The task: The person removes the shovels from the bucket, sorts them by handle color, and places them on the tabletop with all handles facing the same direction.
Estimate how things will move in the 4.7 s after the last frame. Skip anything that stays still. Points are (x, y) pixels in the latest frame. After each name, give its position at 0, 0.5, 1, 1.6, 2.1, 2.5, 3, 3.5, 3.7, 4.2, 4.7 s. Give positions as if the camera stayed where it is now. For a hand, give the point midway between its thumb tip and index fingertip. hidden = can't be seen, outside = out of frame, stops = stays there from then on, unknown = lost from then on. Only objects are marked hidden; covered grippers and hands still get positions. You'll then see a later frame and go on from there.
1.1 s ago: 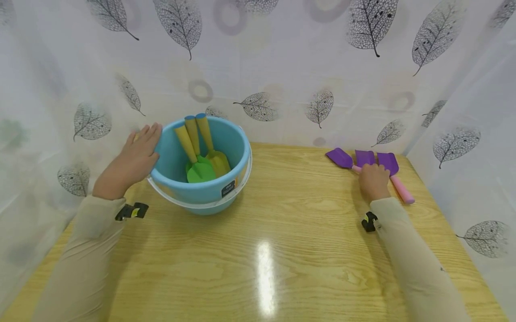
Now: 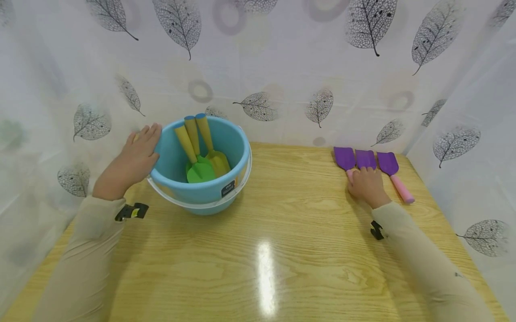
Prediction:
purple shovel with pink handle: (348, 169) (348, 169) (348, 169) (348, 169) (346, 155) stops
right hand: (356, 181) (353, 183) (354, 184) (352, 181) (349, 172) (343, 166) (327, 153) (294, 143) (283, 142) (258, 136) (240, 130)

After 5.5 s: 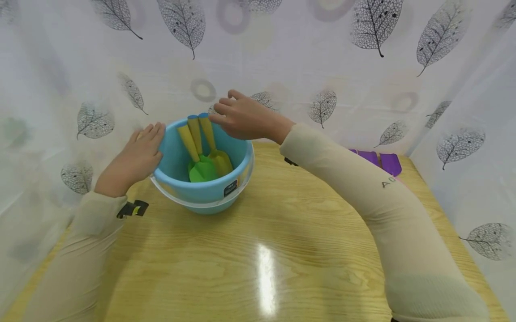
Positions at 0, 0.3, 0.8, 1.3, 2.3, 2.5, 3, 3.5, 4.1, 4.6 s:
right hand: (216, 119) (199, 123) (185, 138) (187, 148) (187, 146) (186, 147) (188, 152) (191, 156) (197, 143) (203, 133)

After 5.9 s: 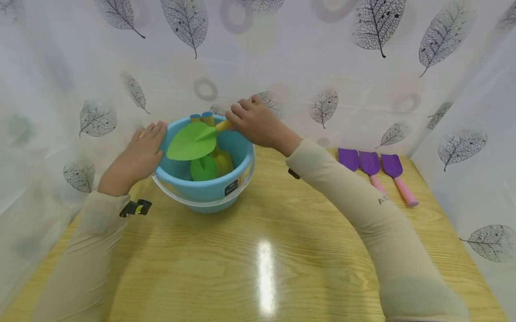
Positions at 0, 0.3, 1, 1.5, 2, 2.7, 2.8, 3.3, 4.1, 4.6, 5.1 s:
pointed green shovel with yellow handle: (210, 132) (218, 123) (247, 115) (266, 115) (280, 120) (294, 130) (296, 131) (301, 136) (307, 144) (308, 148) (307, 151)
right hand: (230, 123) (240, 116) (270, 113) (287, 114) (299, 120) (310, 129) (311, 131) (317, 137) (321, 145) (321, 148) (320, 151)

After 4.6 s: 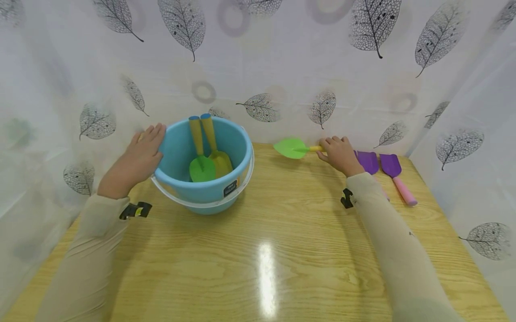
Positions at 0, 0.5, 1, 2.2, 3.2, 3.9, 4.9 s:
pointed green shovel with yellow handle: (306, 148) (305, 152) (304, 154) (305, 156) stops
right hand: (320, 149) (318, 152) (317, 155) (315, 157) (314, 158) (311, 160) (313, 155)

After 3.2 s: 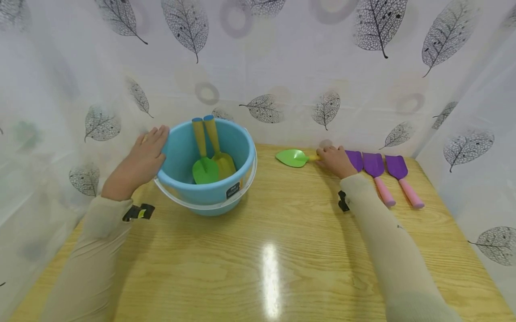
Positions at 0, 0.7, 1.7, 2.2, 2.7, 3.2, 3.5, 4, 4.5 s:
right hand: (318, 159) (315, 161) (317, 156) (322, 153) (325, 145) (312, 131) (298, 126) (271, 123) (241, 125)

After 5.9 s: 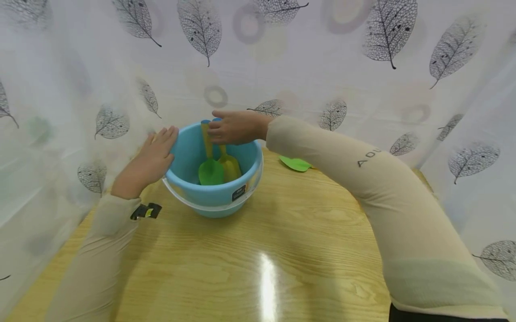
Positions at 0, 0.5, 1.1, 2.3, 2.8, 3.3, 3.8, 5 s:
yellow shovel with yellow handle: (224, 156) (225, 155) (227, 154) (232, 150) (235, 140) (236, 131) (244, 121) (269, 111)
right hand: (217, 138) (217, 139) (222, 142) (231, 137) (235, 126) (237, 117) (250, 108) (285, 99)

